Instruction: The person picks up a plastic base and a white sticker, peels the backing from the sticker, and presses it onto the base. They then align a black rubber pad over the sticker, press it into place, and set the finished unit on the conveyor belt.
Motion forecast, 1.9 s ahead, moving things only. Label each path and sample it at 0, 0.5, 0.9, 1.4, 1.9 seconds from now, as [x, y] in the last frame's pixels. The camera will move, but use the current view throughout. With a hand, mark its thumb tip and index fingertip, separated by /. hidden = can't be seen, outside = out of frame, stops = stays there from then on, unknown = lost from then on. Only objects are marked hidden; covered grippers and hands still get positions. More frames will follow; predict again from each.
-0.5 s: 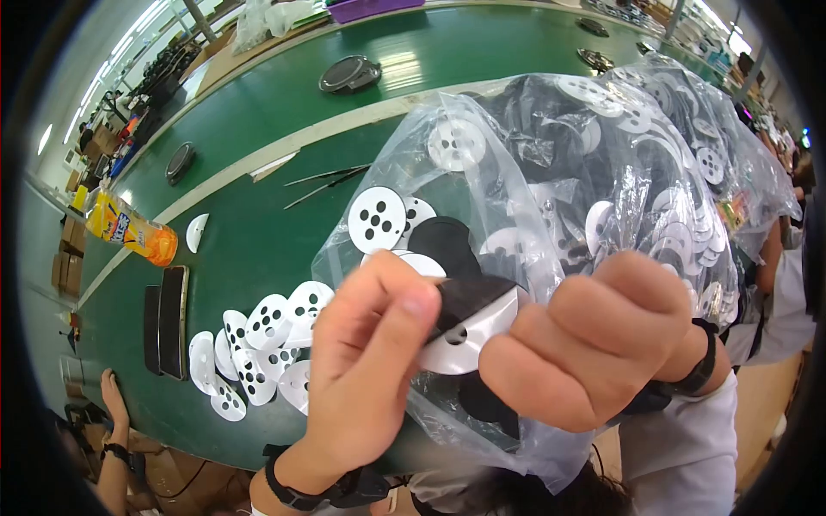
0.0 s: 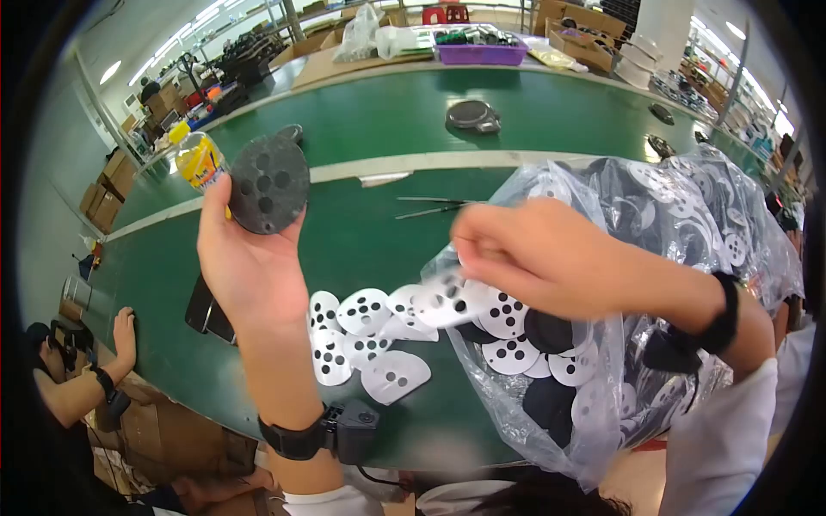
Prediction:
black round rubber pad: [267, 184] [279, 181] [192, 207] [187, 210] [172, 223]
white backing paper with holes: [448, 299] [361, 245] stops
stack of black plastic bases: [472, 116] [472, 116] [491, 113] [407, 98] [259, 214]
left hand: [221, 181]/[237, 166] [223, 180]/[235, 172] [145, 211]/[155, 195] [148, 223]/[155, 197] [134, 232]/[144, 226]
right hand: [481, 273]/[486, 260] [470, 95]/[458, 89] [501, 144]/[497, 108] [451, 116]/[433, 104] [316, 119]/[347, 109]

